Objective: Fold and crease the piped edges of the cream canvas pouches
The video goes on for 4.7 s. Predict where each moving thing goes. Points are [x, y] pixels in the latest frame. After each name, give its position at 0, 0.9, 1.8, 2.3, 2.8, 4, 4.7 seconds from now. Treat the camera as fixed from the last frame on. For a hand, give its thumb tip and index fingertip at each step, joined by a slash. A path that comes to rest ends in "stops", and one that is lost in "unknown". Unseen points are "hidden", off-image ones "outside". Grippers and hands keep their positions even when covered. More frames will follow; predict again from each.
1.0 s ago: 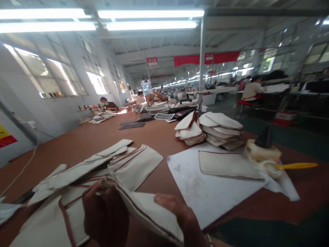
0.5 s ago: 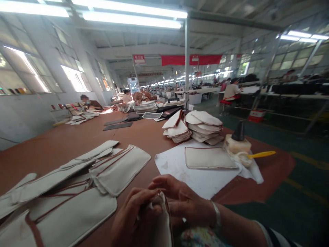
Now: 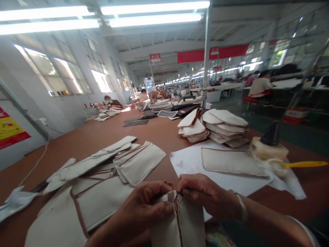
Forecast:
cream canvas pouch with brown trim: [177, 223] [184, 229] [188, 234] [190, 244] [199, 244] outside [155, 244]
left hand: [175, 209]/[176, 206] [180, 208]/[177, 216] [183, 201]/[180, 209] [184, 208]/[184, 214] [191, 214]/[184, 229] [190, 222]/[188, 238] [167, 199]/[157, 218]
right hand: [183, 192]/[184, 202] [191, 207]/[188, 213] [187, 202]/[186, 201] [194, 211]/[190, 217] [198, 197]/[193, 210] [193, 218]/[198, 217] [164, 225]/[168, 208]

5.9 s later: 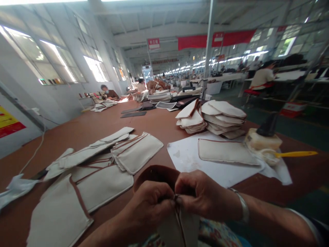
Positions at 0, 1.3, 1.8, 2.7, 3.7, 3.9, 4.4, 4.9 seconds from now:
cream canvas pouch with brown trim: [177, 220] [187, 231] [192, 228] [186, 236] [189, 233] [189, 234] [193, 237] [187, 246]
left hand: [175, 202]/[175, 211] [187, 216]/[179, 226] [186, 215]/[182, 220] [192, 229]/[191, 233] [181, 226]/[170, 233] [184, 227]/[176, 233] [175, 214]/[189, 211] [174, 208]/[175, 222]
right hand: [179, 200]/[179, 199] [192, 215]/[198, 222] [197, 201]/[192, 205] [203, 228]/[206, 234] [198, 221]/[196, 222] [199, 222]/[198, 223] [194, 228]/[188, 220] [194, 230]/[194, 227]

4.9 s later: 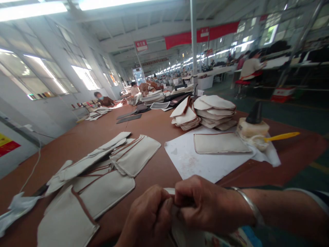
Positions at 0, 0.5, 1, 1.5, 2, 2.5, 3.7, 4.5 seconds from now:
cream canvas pouch with brown trim: [180, 230] [175, 230] [175, 232] [173, 231] [175, 234] [186, 233] [185, 232] [148, 228]
left hand: [167, 199]/[169, 211] [167, 200]/[166, 214] [164, 200]/[163, 217] [164, 202]/[164, 217] [165, 218]/[172, 227] [166, 223]/[174, 230] [173, 208]/[171, 229] [168, 198]/[160, 206]
right hand: [187, 215]/[186, 213] [178, 211]/[178, 215] [180, 207]/[177, 210] [175, 210]/[172, 215] [187, 226]/[179, 228] [176, 218]/[181, 222] [180, 209]/[193, 211] [163, 206]/[161, 183]

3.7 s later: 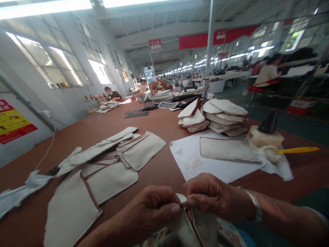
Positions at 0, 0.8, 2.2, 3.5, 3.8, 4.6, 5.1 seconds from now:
cream canvas pouch with brown trim: [191, 226] [157, 219] [172, 210] [181, 212] [181, 212] [190, 131] [192, 113]
left hand: [181, 202]/[176, 222] [175, 193]/[166, 200] [173, 193]/[172, 189] [177, 195]/[175, 200] [174, 196]/[175, 201] [139, 142]/[134, 137] [151, 148]/[150, 147]
right hand: [189, 204]/[199, 209] [169, 200]/[167, 178] [188, 183]/[177, 183] [187, 181]/[181, 186] [183, 193]/[185, 196] unknown

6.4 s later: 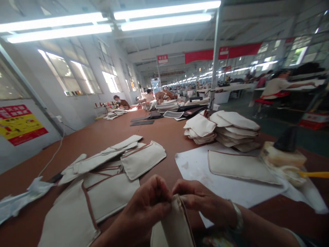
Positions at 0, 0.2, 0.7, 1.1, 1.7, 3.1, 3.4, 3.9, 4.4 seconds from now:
cream canvas pouch with brown trim: [174, 225] [176, 228] [181, 231] [188, 241] [190, 244] outside outside outside outside
left hand: [173, 206]/[167, 197] [169, 217]/[173, 201] [177, 218]/[175, 215] [179, 215]/[175, 223] [184, 218]/[180, 222] [187, 232]/[183, 245] [189, 229]/[184, 244] [192, 223]/[176, 232] [180, 219]/[170, 227]
right hand: [178, 201]/[175, 203] [180, 203]/[182, 209] [181, 201]/[183, 210] [181, 217]/[185, 213] [185, 214]/[189, 220] [201, 203]/[197, 217] [200, 231]/[205, 239] [195, 222]/[203, 226] [185, 202]/[178, 190]

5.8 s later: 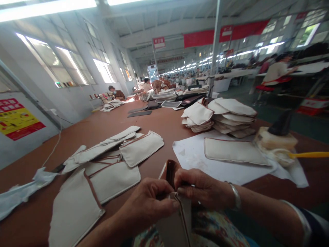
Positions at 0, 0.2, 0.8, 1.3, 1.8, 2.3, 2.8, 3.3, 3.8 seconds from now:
cream canvas pouch with brown trim: [174, 214] [175, 216] [176, 215] [177, 216] [180, 224] [187, 223] [180, 226] [178, 229] [189, 232]
left hand: [179, 206]/[174, 207] [181, 203]/[175, 206] [176, 196]/[178, 208] [176, 198]/[175, 207] [179, 205]/[177, 215] [179, 212]/[176, 223] [178, 213]/[172, 221] [183, 207]/[176, 219] [180, 216]/[177, 229]
right hand: [180, 192]/[182, 194] [180, 191]/[182, 194] [180, 199]/[181, 197] [184, 194]/[182, 198] [188, 208]/[185, 214] [186, 203]/[187, 210] [183, 209]/[178, 209] [194, 225]/[186, 224] [184, 215]/[193, 223]

